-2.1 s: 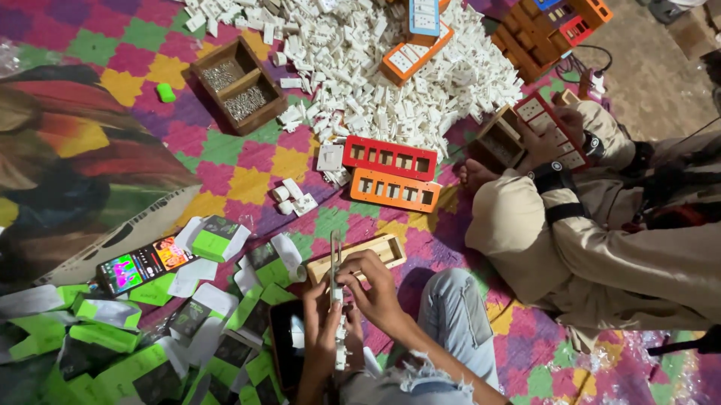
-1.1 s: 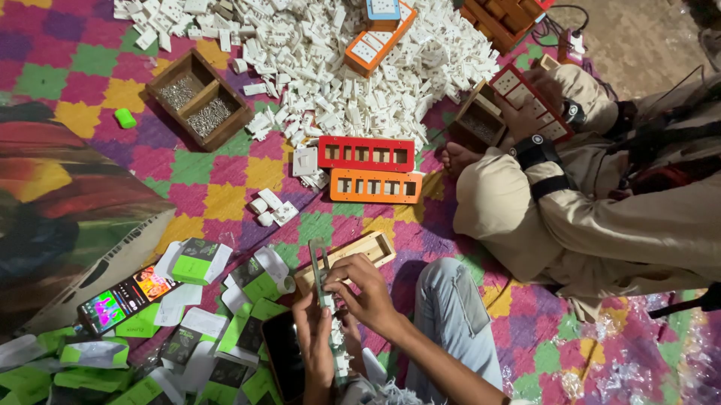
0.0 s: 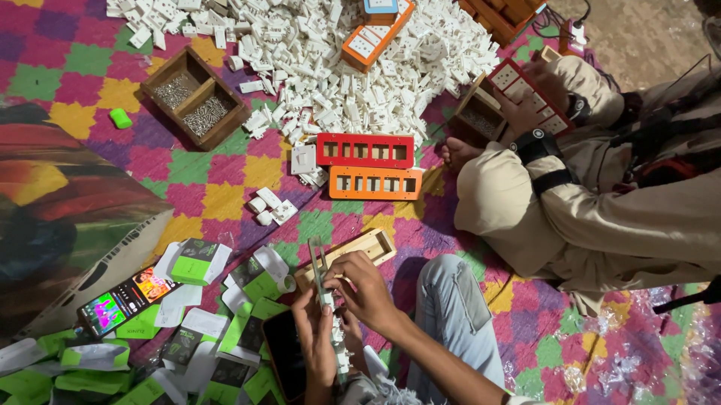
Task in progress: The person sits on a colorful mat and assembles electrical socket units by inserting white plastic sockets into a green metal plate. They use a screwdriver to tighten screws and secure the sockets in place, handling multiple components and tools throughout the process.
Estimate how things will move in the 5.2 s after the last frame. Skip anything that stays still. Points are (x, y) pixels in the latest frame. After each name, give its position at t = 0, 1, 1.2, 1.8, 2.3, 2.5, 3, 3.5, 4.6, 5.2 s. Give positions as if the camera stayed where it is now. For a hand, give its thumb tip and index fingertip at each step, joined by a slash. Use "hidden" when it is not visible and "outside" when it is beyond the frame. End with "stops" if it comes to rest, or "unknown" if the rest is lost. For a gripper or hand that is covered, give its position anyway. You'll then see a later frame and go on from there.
green socket plate with white sockets: (328, 311) (328, 307) (328, 312) (331, 310) (332, 311) (332, 311) (330, 309) (335, 310) (333, 297) (327, 293)

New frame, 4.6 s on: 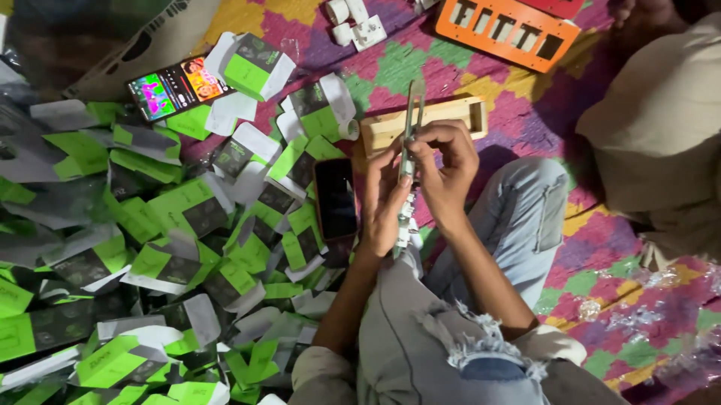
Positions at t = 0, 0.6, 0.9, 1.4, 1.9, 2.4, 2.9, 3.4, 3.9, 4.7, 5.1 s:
left hand: (405, 180)/(396, 149) (393, 176)/(384, 146) (393, 181)/(385, 150) (389, 181)/(384, 150) (392, 180)/(385, 149) (391, 183)/(385, 151) (393, 179)/(387, 150) (391, 179)/(385, 149) (392, 177)/(387, 148) (397, 180)/(390, 152) (406, 180)/(397, 149)
right hand: (415, 138)/(422, 138) (407, 143)/(411, 132) (407, 152)/(413, 140) (404, 152)/(410, 137) (405, 152)/(411, 136) (409, 151)/(418, 141) (411, 152)/(418, 142) (410, 153)/(419, 147) (414, 154)/(419, 144) (416, 146)/(422, 139) (418, 137)/(425, 123)

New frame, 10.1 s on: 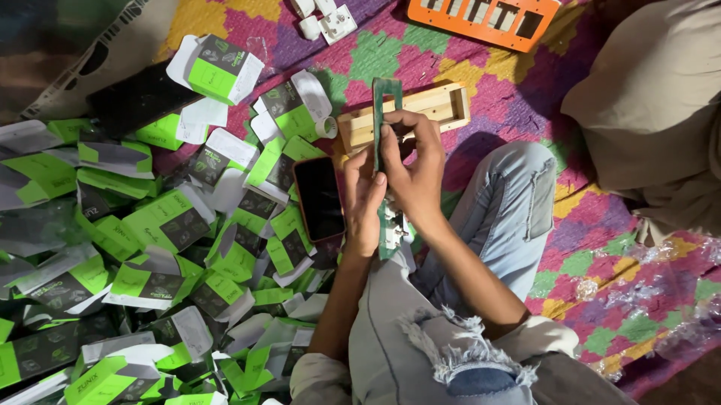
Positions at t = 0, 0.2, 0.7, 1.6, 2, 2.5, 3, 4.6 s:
green socket plate with white sockets: (388, 169) (383, 168) (385, 175) (382, 151) (393, 156) (396, 132) (400, 121) (408, 116)
light wooden socket box: (407, 116) (407, 116) (407, 116) (407, 116) (407, 109) (388, 109) (386, 99) (397, 89)
left hand: (380, 179)/(371, 149) (380, 178)/(367, 147) (389, 174)/(369, 141) (342, 162)/(329, 135) (368, 153)/(361, 141) (374, 131)/(348, 123) outside outside
right hand: (385, 132)/(389, 120) (387, 133)/(385, 118) (396, 129)/(387, 116) (407, 166)/(396, 130) (416, 148)/(396, 127) (405, 120)/(393, 93) (409, 105)/(412, 93) outside

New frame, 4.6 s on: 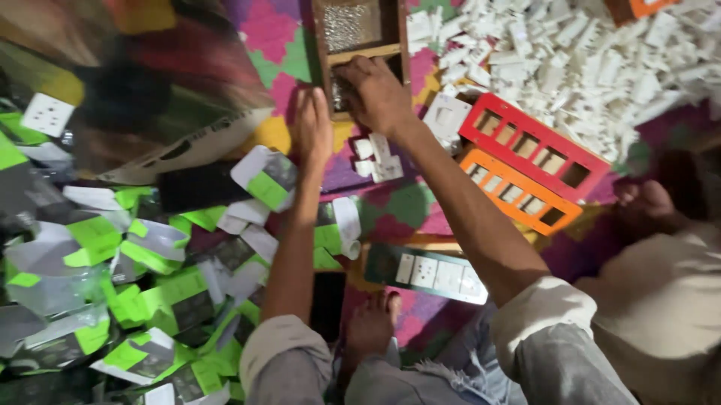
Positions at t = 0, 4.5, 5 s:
two-compartment wooden screw tray: (363, 51) (352, 93) (361, 83)
left hand: (318, 71)/(320, 74) (338, 87)/(329, 80) (349, 98)/(335, 81)
right hand: (342, 95)/(331, 67) (334, 83)/(342, 86) (325, 87)/(331, 87)

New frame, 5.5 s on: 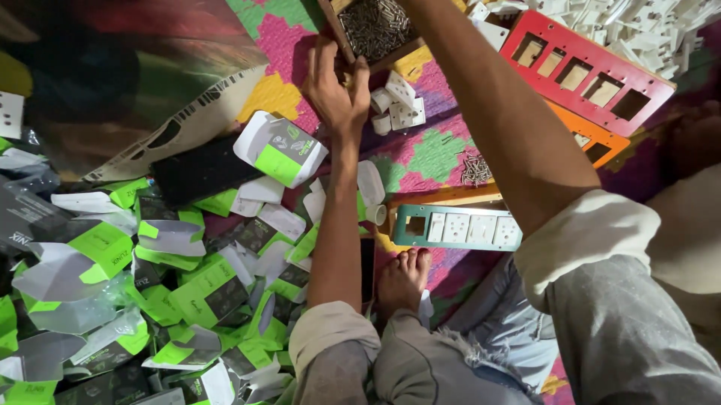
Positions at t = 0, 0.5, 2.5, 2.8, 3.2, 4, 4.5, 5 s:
right hand: (329, 22)/(331, 21) (337, 29)/(337, 25) (427, 157)/(416, 153) (428, 147)/(419, 143) (414, 176)/(415, 167) (394, 163)/(395, 157) (428, 169)/(398, 149) (482, 185)/(472, 172)

